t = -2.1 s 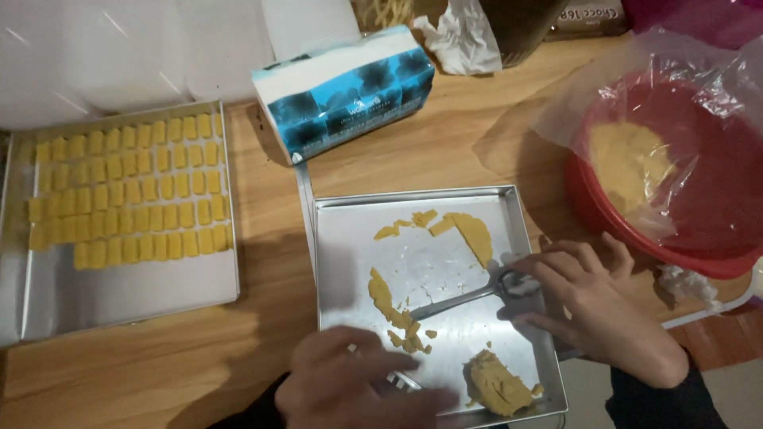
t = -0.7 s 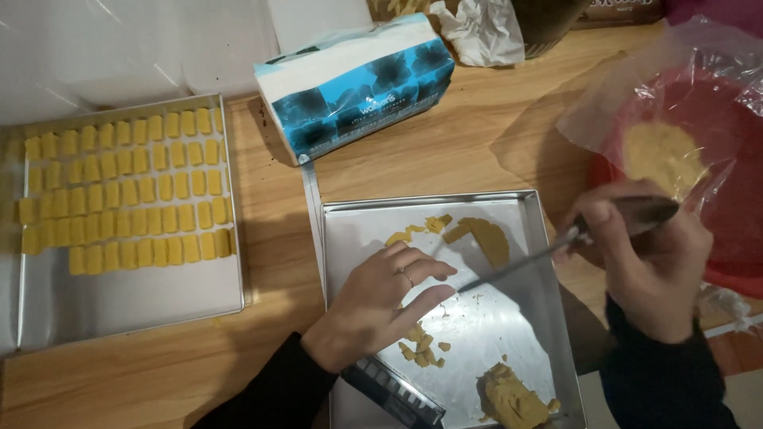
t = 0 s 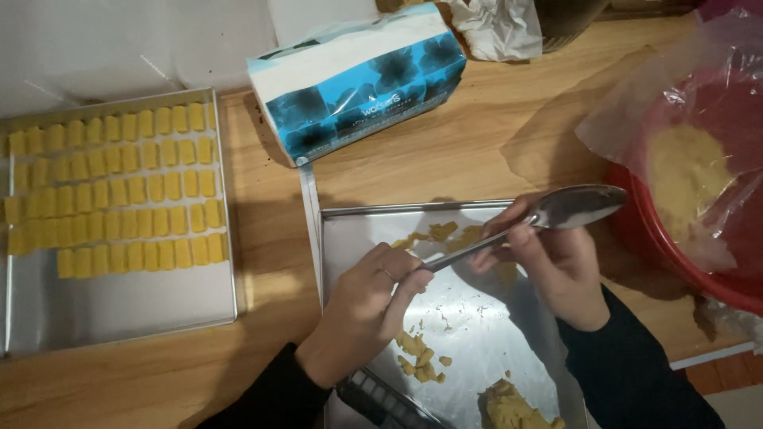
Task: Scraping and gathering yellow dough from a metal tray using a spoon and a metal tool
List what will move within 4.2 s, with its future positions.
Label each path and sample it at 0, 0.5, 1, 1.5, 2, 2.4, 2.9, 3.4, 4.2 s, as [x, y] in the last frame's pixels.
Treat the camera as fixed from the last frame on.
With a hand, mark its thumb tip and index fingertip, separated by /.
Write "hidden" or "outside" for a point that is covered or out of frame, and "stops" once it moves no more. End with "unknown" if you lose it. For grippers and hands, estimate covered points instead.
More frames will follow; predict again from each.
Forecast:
metal spoon: [520, 230] [575, 209] [565, 212] [545, 213] [540, 214] [536, 214] [535, 212] [544, 213] [551, 205]
left hand: [425, 275]/[412, 286] [417, 269]/[418, 269] [415, 267]/[424, 255] [415, 262]/[422, 252] [413, 263]/[423, 253] [414, 264]/[423, 258] stops
right hand: [514, 232]/[498, 224] [581, 199]/[549, 215] [565, 198]/[521, 212] [541, 205]/[509, 217] [535, 207]/[511, 215] [531, 208]/[512, 213] [529, 204]/[507, 209] [553, 198]/[601, 178] [565, 189]/[611, 162]

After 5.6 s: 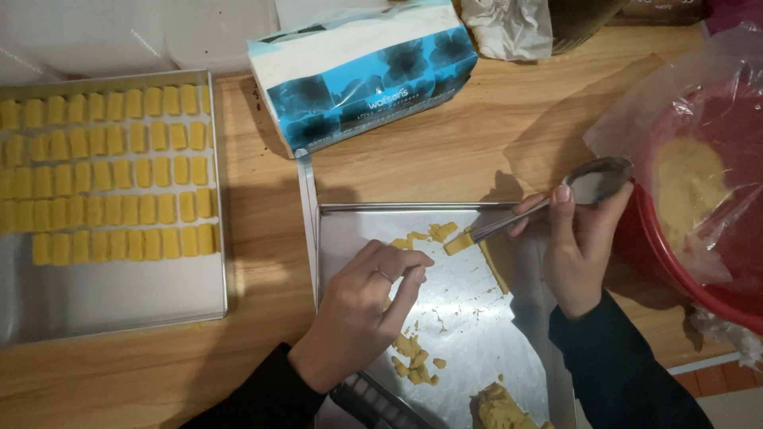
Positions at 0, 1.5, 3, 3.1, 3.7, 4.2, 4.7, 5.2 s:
metal spoon: [546, 206] [514, 213] [499, 231] [500, 231] [494, 240] [491, 244] stops
small rectangular yellow dough piece: [458, 243] [440, 261] [413, 268] [414, 268] [408, 277] [406, 284] stops
left hand: [418, 270]/[425, 266] [433, 287]/[426, 255] [423, 278]/[412, 258] [427, 283]/[412, 256] [425, 284]/[418, 265] [429, 288]/[422, 267] [431, 289]/[423, 278] [436, 294]/[423, 273]
right hand: [563, 191]/[586, 173] [524, 201]/[532, 191] [525, 216]/[521, 202] [527, 216]/[523, 203] [519, 225]/[514, 211] [513, 227]/[508, 215] stops

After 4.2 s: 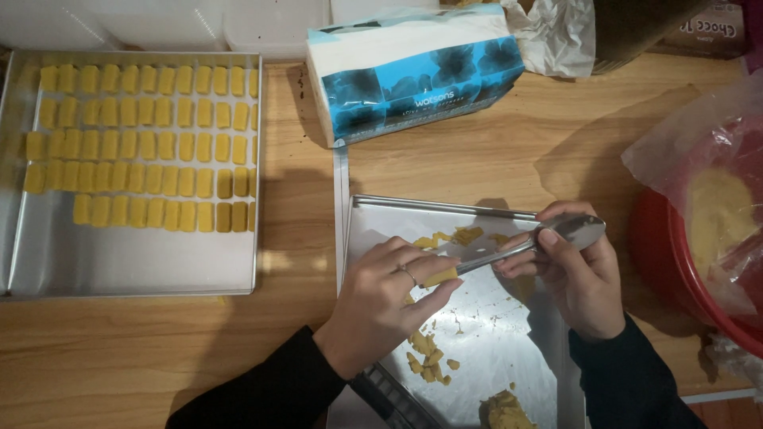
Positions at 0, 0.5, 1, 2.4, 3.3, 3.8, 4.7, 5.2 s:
metal spoon: [520, 249] [518, 250] [518, 249] [512, 274] [532, 243] [532, 239] [518, 251] [515, 252]
small rectangular yellow dough piece: [440, 276] [440, 281] [439, 281] [469, 339] [460, 272] [455, 256] [437, 270] [434, 273]
left hand: [460, 284]/[456, 263] [462, 285]/[456, 273] [467, 290]/[456, 268] [470, 370]/[492, 329] [458, 293]/[458, 261] [452, 281]/[446, 235] [459, 288]/[455, 247] [455, 281]/[452, 260]
right hand: [545, 234]/[540, 223] [546, 232]/[540, 222] [547, 232]/[540, 222] [525, 235]/[522, 226] [557, 225]/[564, 211] [560, 228]/[572, 211] [545, 238]/[552, 225] [542, 237]/[548, 227]

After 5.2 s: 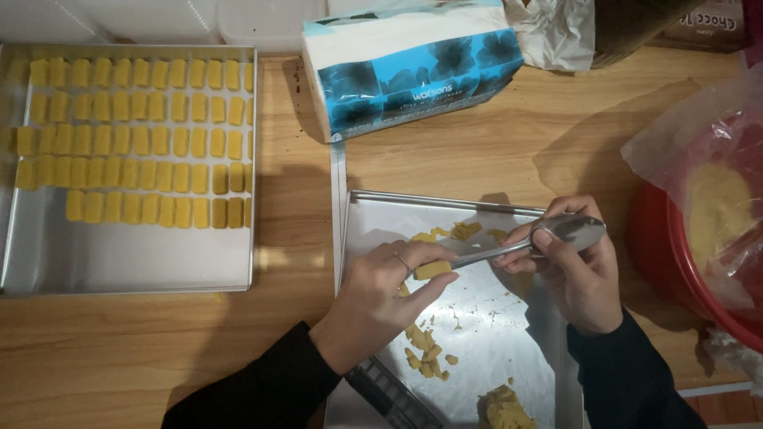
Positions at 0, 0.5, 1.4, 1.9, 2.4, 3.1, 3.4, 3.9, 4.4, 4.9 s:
metal spoon: [514, 248] [513, 248] [519, 244] [526, 240] [522, 240] [524, 240] [528, 237] [533, 236] [528, 238] [517, 244]
small rectangular yellow dough piece: [433, 269] [431, 271] [437, 264] [438, 263] [439, 263] [441, 262] [445, 256] [452, 259] [449, 262] [439, 269]
left hand: [454, 278]/[451, 257] [452, 279]/[450, 258] [451, 277]/[453, 250] [450, 274]/[451, 250] [452, 274]/[454, 250] [452, 277]/[453, 247] [453, 277]/[449, 239] [451, 277]/[447, 247] [459, 294]/[458, 243] [465, 295]/[462, 246]
right hand: [541, 234]/[548, 223] [540, 235]/[547, 224] [549, 230]/[555, 218] [556, 226]/[561, 215] [548, 227]/[553, 215] [554, 225]/[556, 210] [561, 223]/[564, 208] [565, 220]/[567, 208] [559, 221]/[561, 209] [548, 226]/[546, 216]

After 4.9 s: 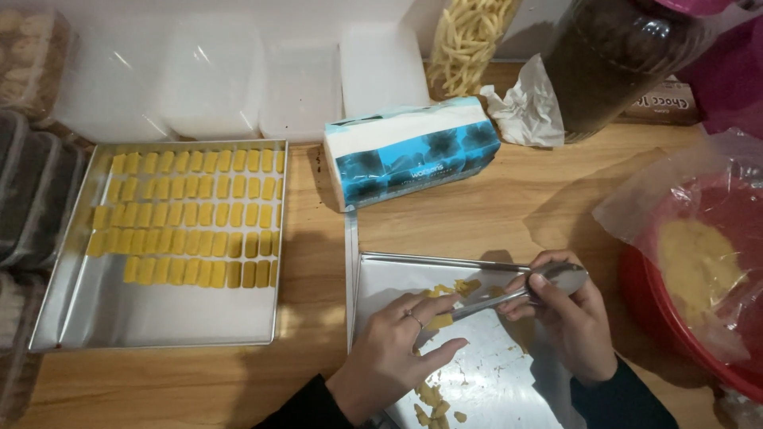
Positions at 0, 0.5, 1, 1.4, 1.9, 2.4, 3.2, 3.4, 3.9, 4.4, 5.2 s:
metal spoon: [509, 297] [515, 293] [517, 291] [512, 307] [513, 305] [521, 302] [502, 327] [523, 298] [522, 289] [514, 293] [509, 303]
small rectangular yellow dough piece: [439, 321] [445, 317] [448, 322] [461, 365] [460, 358] [472, 353] [468, 394] [472, 347] [450, 310] [441, 317] [434, 319]
left hand: [463, 343]/[457, 298] [451, 329]/[455, 304] [462, 354]/[461, 307] [463, 400]/[481, 357] [465, 395]/[477, 347] [464, 379]/[485, 328] [459, 404]/[485, 383] [465, 397]/[473, 310] [451, 331]/[446, 297] [452, 330]/[450, 299] [445, 321]/[448, 305]
right hand: [534, 279]/[533, 270] [540, 275]/[538, 265] [539, 272]/[536, 264] [521, 280]/[518, 268] [523, 278]/[520, 270] [531, 270]/[527, 262] [507, 289]/[498, 280] [536, 271]/[531, 263] [543, 272]/[544, 263] [534, 280]/[535, 269] [523, 294]/[528, 285]

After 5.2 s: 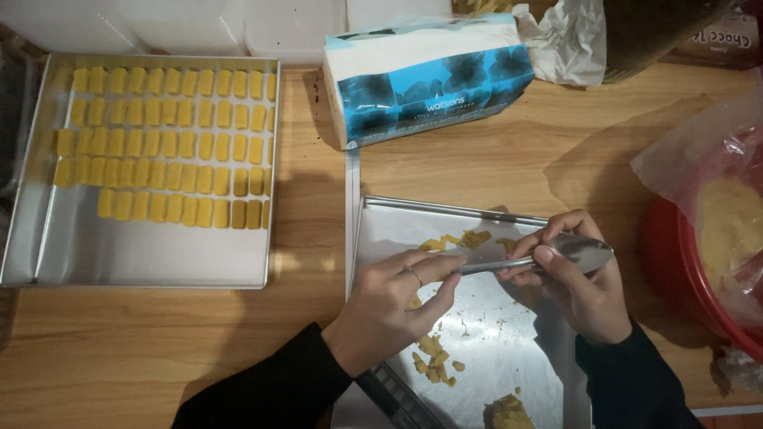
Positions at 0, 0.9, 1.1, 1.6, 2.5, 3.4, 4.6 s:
metal spoon: [523, 261] [528, 254] [534, 252] [577, 235] [582, 235] [586, 240] [608, 239]
small rectangular yellow dough piece: [442, 274] [441, 268] [442, 268] [423, 247] [94, 194] [94, 197] hidden
left hand: [456, 278]/[461, 261] [460, 284]/[460, 254] [460, 285]/[462, 255] [447, 258]/[443, 229] [70, 195]/[85, 190] [83, 194]/[83, 200] [11, 178]/[6, 159]
right hand: [541, 252]/[547, 242] [553, 243]/[557, 232] [557, 239]/[565, 228] [599, 223]/[607, 216] [601, 222]/[607, 223] [605, 226]/[613, 227] [637, 223]/[640, 223]

